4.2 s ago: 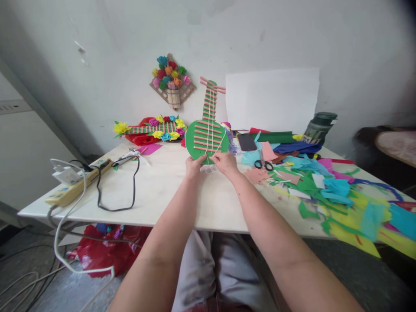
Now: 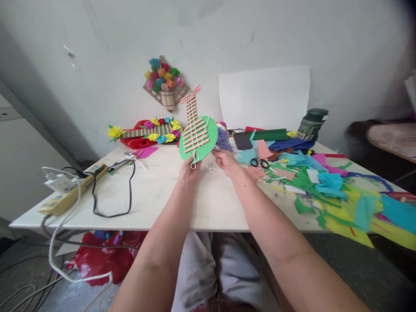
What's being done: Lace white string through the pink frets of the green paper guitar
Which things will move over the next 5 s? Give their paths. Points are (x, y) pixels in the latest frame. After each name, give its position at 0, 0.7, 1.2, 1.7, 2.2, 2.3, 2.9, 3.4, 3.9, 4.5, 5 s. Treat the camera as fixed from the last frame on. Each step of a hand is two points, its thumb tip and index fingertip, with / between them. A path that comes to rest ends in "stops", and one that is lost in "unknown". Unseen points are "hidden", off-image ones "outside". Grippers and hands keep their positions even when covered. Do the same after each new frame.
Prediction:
green paper guitar with pink frets: (196, 132) (189, 129) (191, 133) (187, 133) (198, 132) (199, 132) (201, 134) (181, 135) (186, 134) (185, 132) (198, 130)
white string: (213, 159) (214, 152) (218, 153) (223, 154) (214, 161) (215, 162) (218, 161) (203, 159) (201, 163) (197, 161) (204, 160)
left hand: (195, 154)/(193, 149) (193, 154)/(188, 147) (191, 152)/(187, 147) (192, 153)/(185, 147) (201, 154)/(196, 147) (199, 153)/(198, 148) (195, 153)/(195, 155) (184, 151)/(186, 150) (189, 150)/(190, 151) (188, 152)/(189, 153) (193, 153)/(196, 151)
right hand: (211, 153)/(211, 152) (218, 149)/(221, 151) (233, 149)/(234, 150) (248, 143)/(243, 144) (216, 146)/(221, 154) (217, 147)/(222, 153) (226, 143)/(224, 148) (208, 158)/(202, 157) (206, 168)/(200, 168) (198, 163)/(196, 162) (203, 158)/(199, 156)

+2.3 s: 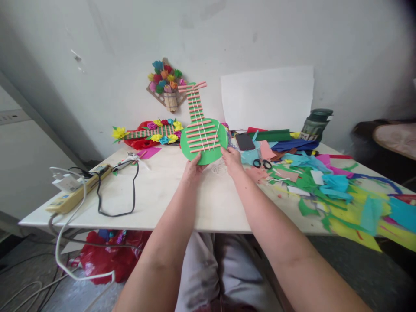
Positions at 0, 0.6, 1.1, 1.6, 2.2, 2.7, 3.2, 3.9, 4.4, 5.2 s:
green paper guitar with pink frets: (202, 133) (203, 135) (184, 135) (188, 135) (187, 133) (200, 131) (211, 139) (208, 132) (212, 133) (214, 136)
white string: (217, 163) (220, 162) (205, 160) (204, 164) (199, 162) (206, 161) (209, 162) (207, 152) (206, 155) (212, 161)
left hand: (202, 153)/(200, 149) (198, 153)/(197, 156) (186, 151)/(188, 151) (191, 151)/(192, 152) (190, 152)/(192, 153) (195, 153)/(198, 152) (198, 155)/(203, 157) (198, 155)/(196, 158) (199, 156)/(198, 158) (200, 155)/(202, 157)
right hand: (220, 148)/(225, 154) (229, 143)/(227, 148) (210, 159)/(204, 158) (208, 169)/(202, 168) (201, 163)/(198, 163) (205, 158)/(201, 157) (208, 156)/(203, 158) (206, 152)/(202, 151) (206, 152)/(202, 152) (210, 153)/(206, 157)

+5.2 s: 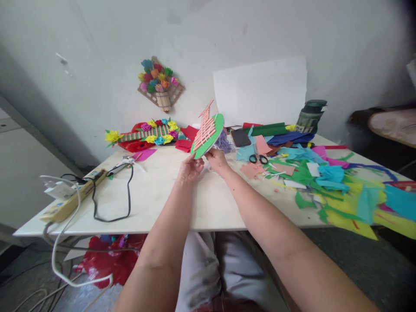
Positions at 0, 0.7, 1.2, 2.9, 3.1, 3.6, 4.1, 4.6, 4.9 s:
green paper guitar with pink frets: (207, 133) (208, 131) (204, 127) (205, 127) (207, 127) (209, 129) (201, 129) (204, 132) (195, 133)
white string: (207, 159) (206, 162) (201, 152) hidden hidden (211, 168) (210, 166) (212, 168) (212, 162)

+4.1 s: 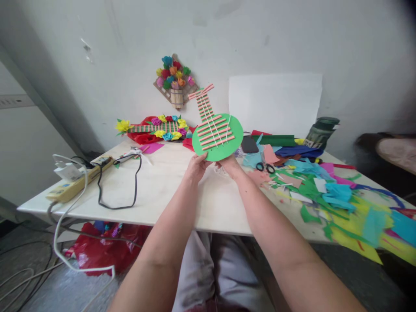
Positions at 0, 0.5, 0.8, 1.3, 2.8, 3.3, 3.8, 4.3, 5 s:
green paper guitar with pink frets: (214, 130) (216, 134) (208, 133) (221, 136) (198, 135) (199, 134) (215, 132) (204, 136) (210, 141)
white string: (218, 167) (219, 169) (220, 164) (221, 154) (225, 150) (221, 155) (217, 161) (227, 151) (231, 146)
left hand: (207, 153)/(207, 150) (208, 153)/(208, 151) (206, 153)/(205, 149) (214, 157)/(212, 154) (198, 152)/(194, 153) (199, 150)/(195, 152) (210, 153)/(206, 151) (201, 152)/(198, 151) (201, 152)/(198, 151)

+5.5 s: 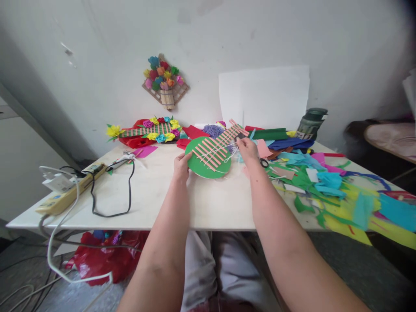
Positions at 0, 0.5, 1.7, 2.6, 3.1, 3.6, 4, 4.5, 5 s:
green paper guitar with pink frets: (214, 152) (217, 154) (212, 139) (189, 133) (189, 135) (195, 137) (191, 140) (176, 144) (180, 147)
white string: (229, 154) (220, 171) (214, 169) (215, 166) (211, 167) (209, 170) (208, 172) (214, 169) (218, 169)
left hand: (193, 153)/(194, 153) (188, 153)/(194, 151) (211, 154)/(212, 152) (192, 148)/(192, 143) (187, 147)/(188, 151) (193, 151)/(193, 154) (189, 152)/(189, 157) (175, 156)/(178, 158) (174, 156)/(175, 157)
right hand: (237, 139)/(238, 146) (232, 144)/(236, 153) (231, 141)/(232, 149) (208, 156)/(212, 158) (210, 153)/(206, 157) (201, 162)/(202, 160) (201, 165)/(203, 166) (213, 158)/(214, 161) (233, 154)/(236, 154)

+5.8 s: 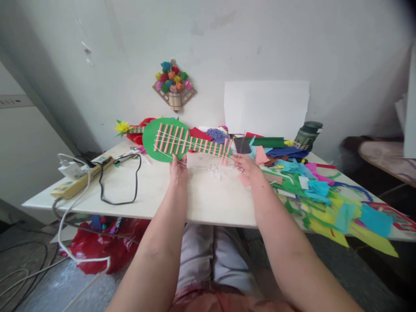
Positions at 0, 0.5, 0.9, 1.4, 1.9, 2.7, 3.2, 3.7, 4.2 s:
green paper guitar with pink frets: (179, 143) (173, 141) (182, 142) (184, 143) (184, 144) (196, 147) (201, 129) (205, 120) (196, 121)
left hand: (173, 153)/(175, 151) (170, 153)/(171, 149) (174, 153)/(175, 151) (175, 154)/(175, 152) (172, 154)/(175, 153) (191, 150)/(194, 154) (214, 157)/(217, 161) (221, 162)/(224, 165) (221, 164)/(220, 168)
right hand: (230, 158)/(233, 159) (231, 165)/(231, 167) (237, 154)/(240, 156) (233, 156)/(234, 156) (228, 164)/(236, 168) (223, 159)/(227, 164) (223, 153)/(226, 161) (222, 152)/(223, 160) (219, 154)/(218, 163)

